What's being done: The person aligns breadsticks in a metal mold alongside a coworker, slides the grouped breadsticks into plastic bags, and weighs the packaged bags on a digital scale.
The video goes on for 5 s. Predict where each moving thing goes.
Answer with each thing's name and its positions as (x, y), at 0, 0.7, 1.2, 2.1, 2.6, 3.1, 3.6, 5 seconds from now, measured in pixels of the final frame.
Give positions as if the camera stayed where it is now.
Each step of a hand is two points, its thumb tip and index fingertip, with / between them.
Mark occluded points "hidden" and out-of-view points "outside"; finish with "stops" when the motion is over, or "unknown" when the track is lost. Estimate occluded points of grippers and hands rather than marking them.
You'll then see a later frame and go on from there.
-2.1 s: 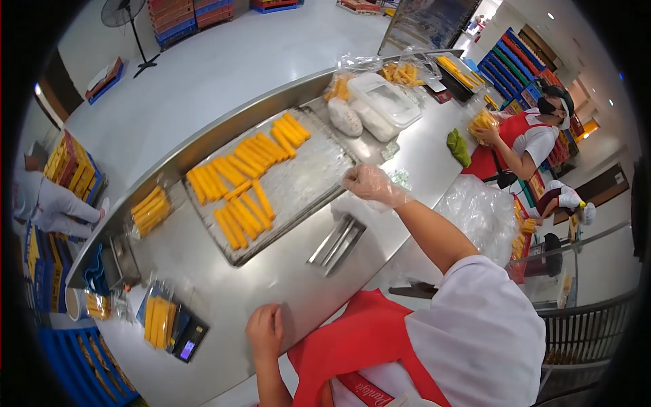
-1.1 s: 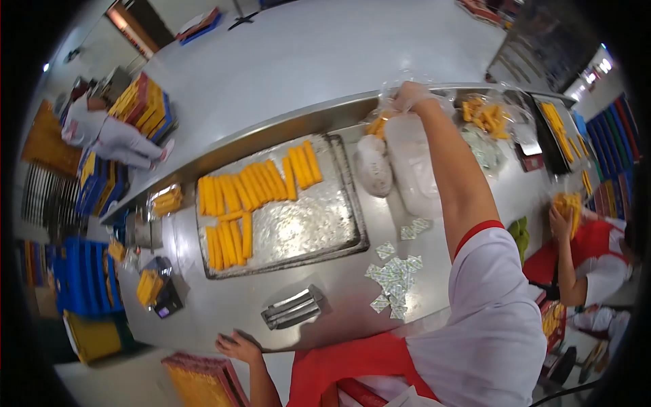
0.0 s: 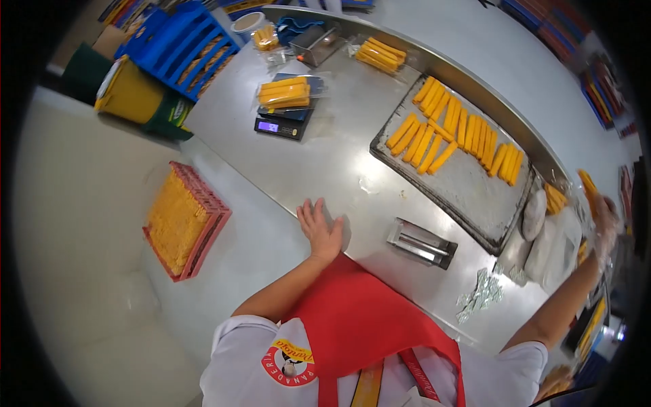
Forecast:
yellow breadstick: hidden (365, 156) (374, 158) (359, 150) (321, 118) (281, 85) stops
pair of yellow breadsticks: (589, 189) (314, 143) (314, 142) (290, 131) stops
left hand: (340, 221)/(319, 201) (254, 157)/(233, 134) (259, 114)/(247, 77) (274, 106)/(274, 82) (254, 121)/(236, 78) (207, 157)/(184, 131) (197, 137)/(191, 130) (218, 118)/(193, 97)
right hand: (600, 198)/(599, 198) (379, 157)/(378, 175) (374, 178)/(381, 167) (359, 171)/(369, 166) (329, 128)/(333, 117) (328, 113)/(318, 98) (388, 181)/(399, 170) (333, 101)/(343, 107)

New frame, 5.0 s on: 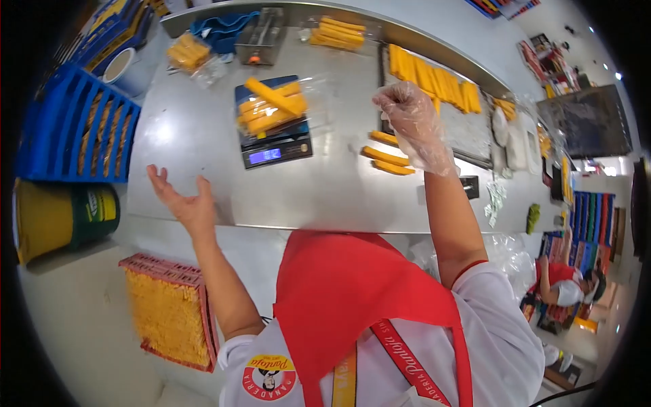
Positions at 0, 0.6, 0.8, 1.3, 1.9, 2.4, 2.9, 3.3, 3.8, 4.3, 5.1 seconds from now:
clear bag of breadsticks: (272, 111) (272, 111) (272, 111) (268, 111) (278, 116) (303, 155) (338, 186) (346, 194) (334, 190) (396, 158) (384, 39)
clear bag of breadsticks: (338, 34) (338, 34) (338, 34) (338, 34) (338, 34) (338, 34) (338, 34) (338, 34) (338, 34) (338, 34) (277, 31)
yellow breadstick: (274, 98) (274, 98) (274, 98) (274, 98) (357, 74) (369, 149) (359, 186) hidden hidden hidden hidden
yellow breadstick: (393, 168) (391, 169) (388, 165) (284, 90) (371, 78) (380, 136) (368, 173) hidden hidden hidden hidden
left hand: (199, 178)/(149, 168) (229, 156)/(181, 128) (249, 151)/(206, 106) (265, 135)/(231, 86) (265, 132)/(252, 110) (290, 177)/(286, 144) (330, 208)/(327, 172) (343, 214)/(337, 182) (341, 206)/(329, 180) (384, 99)/(380, 66) (294, 36)/(279, 15)
right hand: (380, 100)/(385, 103) (401, 182)/(405, 170) (397, 180)/(401, 171) (302, 101)/(305, 87) (365, 94)/(372, 84) (392, 158)/(387, 133) (395, 185)/(388, 164) (375, 190)/(374, 187) (366, 180)/(366, 177) (429, 177)/(431, 183) (414, 20)/(413, 32)

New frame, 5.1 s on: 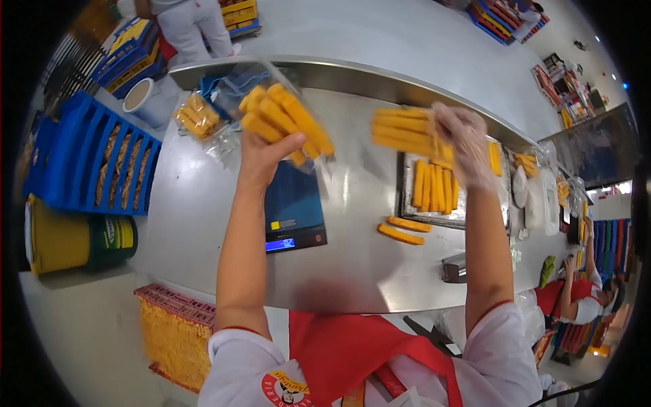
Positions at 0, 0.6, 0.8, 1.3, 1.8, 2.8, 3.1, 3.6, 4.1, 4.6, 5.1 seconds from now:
clear bag of breadsticks: (405, 131) (337, 97) stops
clear bag of breadsticks: (285, 122) (294, 184) (295, 189) (285, 191) (285, 191) (285, 191) (286, 192) (349, 145) (352, 121) (343, 126) (343, 126)
blue digital scale: (293, 207) (293, 207) (293, 207) (293, 207) (293, 207) (293, 207) (293, 207) (293, 207) (293, 207) (290, 207) (285, 230)
left hand: (302, 137)/(285, 102) (290, 207)/(287, 169) (299, 213)/(295, 143) (270, 272)/(265, 264) (318, 321)/(316, 318) (247, 280)/(243, 279) (266, 234)/(244, 193) (349, 165)/(351, 131) (355, 136)/(371, 104) (319, 190)/(287, 157) (317, 218)/(302, 175)
right hand: (441, 107)/(439, 120) (403, 113)/(413, 101) (447, 204)/(443, 190) (430, 325)/(435, 334) (427, 326)/(430, 327) (419, 317)/(427, 320) (415, 314)/(423, 321) (413, 338)/(414, 344) (471, 310)/(467, 314) (492, 264)/(493, 262) (493, 261)/(500, 245)

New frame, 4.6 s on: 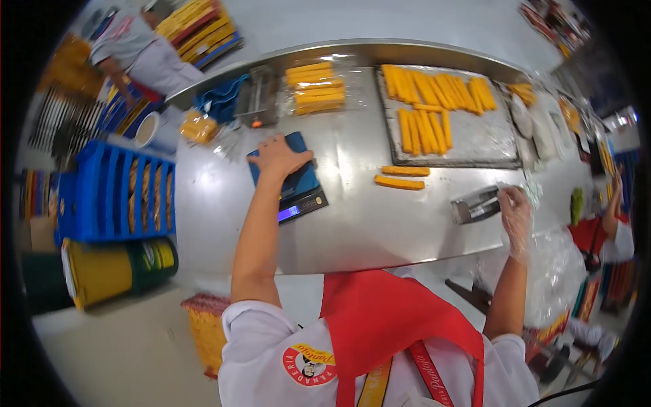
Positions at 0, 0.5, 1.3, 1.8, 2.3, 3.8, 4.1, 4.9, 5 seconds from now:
blue digital scale: (289, 179) (283, 198) stops
metal mold with handle: (478, 205) (475, 203) (374, 223) (393, 222) (399, 218) (411, 219) stops
bunch of yellow breadsticks: (438, 131) (438, 131) (438, 131) (439, 127) (449, 160) (428, 219) stops
bunch of yellow breadsticks: (413, 132) (413, 132) (413, 132) (413, 132) (413, 132) (411, 128) (415, 134) (424, 144) (445, 179)
left hand: (310, 157)/(277, 138) (313, 182)/(291, 148) (390, 247)/(376, 207) (407, 240)/(410, 215) (407, 238)/(407, 209) (414, 240)/(416, 207) stops
right hand: (501, 194)/(502, 192) (505, 193)/(508, 176) (419, 196)/(417, 173) (439, 143)/(448, 127) (467, 170)/(458, 164) (412, 146)/(426, 137) (440, 146)/(435, 129) (441, 162)/(437, 146) (467, 192)/(453, 181)

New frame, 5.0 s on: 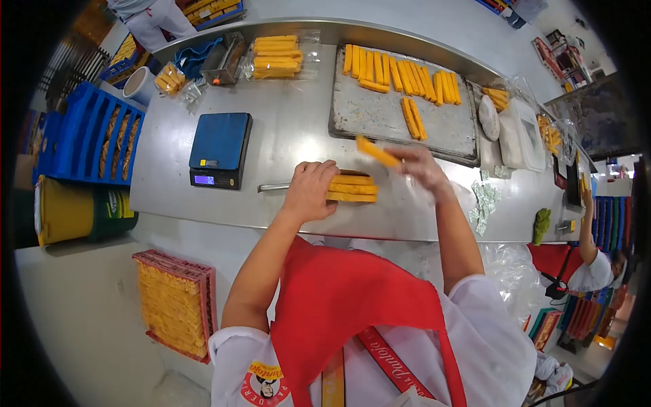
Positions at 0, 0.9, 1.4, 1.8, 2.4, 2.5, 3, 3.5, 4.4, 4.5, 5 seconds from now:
metal mold with handle: (339, 186) (358, 186) (375, 185) (376, 186) (387, 185) (387, 185) (412, 173) stops
bunch of yellow breadsticks: (378, 154) (365, 187) (380, 185) (380, 185) hidden hidden hidden hidden hidden hidden hidden
bunch of yellow breadsticks: (450, 88) (450, 88) (450, 88) (451, 90) (397, 185) (395, 186) (420, 176) stops
empty clear plastic bag: hidden hidden hidden hidden hidden hidden hidden hidden (488, 333) (493, 329) (505, 320)
left hand: (333, 203)/(337, 171) (365, 208)/(351, 159) (377, 205)/(370, 156) (378, 203)/(371, 155) (389, 202)/(389, 155) (393, 201)/(394, 158) (407, 189)/(415, 151) (483, 226)/(508, 197) (490, 309)/(488, 306) (485, 311)/(484, 308) (499, 313)/(501, 310)
right hand: (397, 167)/(386, 155) (374, 194)/(392, 166) (458, 112)/(467, 111) (451, 106)/(459, 103) (421, 203)/(418, 176) (416, 204)/(414, 181) (475, 229)/(481, 228) (489, 244)/(494, 233) (497, 348)/(495, 347) (506, 343)/(503, 341) (508, 328)/(510, 325)

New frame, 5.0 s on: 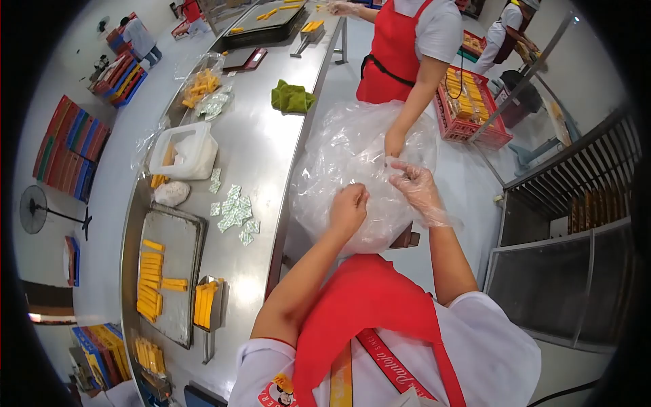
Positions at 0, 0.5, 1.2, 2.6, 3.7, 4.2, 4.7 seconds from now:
empty clear plastic bag: (378, 181) (358, 156) (358, 175) (350, 177) (372, 182) (230, 317) outside
left hand: (366, 193)/(363, 189) (328, 151)/(325, 135) (347, 181)/(343, 173) (317, 183)/(326, 153) (372, 224)/(395, 195) (215, 335)/(206, 305) outside
right hand: (390, 179)/(390, 169) (386, 150)/(381, 151) (378, 154)/(375, 163) (376, 173)/(374, 181) (353, 191)/(349, 147) (229, 341)/(225, 338) (209, 354)/(222, 351)

